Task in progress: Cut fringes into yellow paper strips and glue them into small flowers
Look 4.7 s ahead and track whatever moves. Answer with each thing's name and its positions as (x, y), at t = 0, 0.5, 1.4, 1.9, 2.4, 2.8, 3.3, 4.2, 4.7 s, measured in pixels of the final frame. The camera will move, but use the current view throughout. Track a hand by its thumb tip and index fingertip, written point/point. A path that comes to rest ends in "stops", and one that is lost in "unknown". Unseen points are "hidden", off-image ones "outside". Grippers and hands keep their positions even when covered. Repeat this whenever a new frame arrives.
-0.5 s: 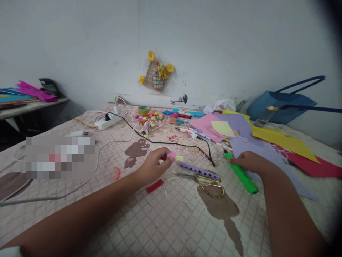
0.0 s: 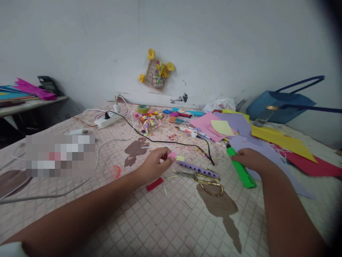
small pink and yellow paper flower piece: (175, 157) (181, 173) (178, 176) (166, 142) (167, 143) (168, 144) (169, 145) (170, 144) (164, 139)
green and black utility knife: (240, 166) (240, 141) (187, 166) (200, 159) (177, 178) (174, 180) (175, 181) (174, 186) (175, 182)
left hand: (174, 158)/(171, 162) (182, 171)/(173, 176) (175, 175)/(171, 178) (166, 144)/(163, 150) (166, 145)/(164, 152) (168, 146)/(165, 152) (169, 147)/(165, 154) (171, 147)/(168, 153) (165, 142)/(162, 147)
right hand: (231, 157)/(235, 159) (245, 130)/(242, 135) (189, 154)/(192, 154) (203, 148)/(204, 152) (183, 164)/(178, 168) (179, 165)/(176, 172) (179, 166)/(176, 172) (184, 165)/(179, 174) (190, 161)/(183, 169)

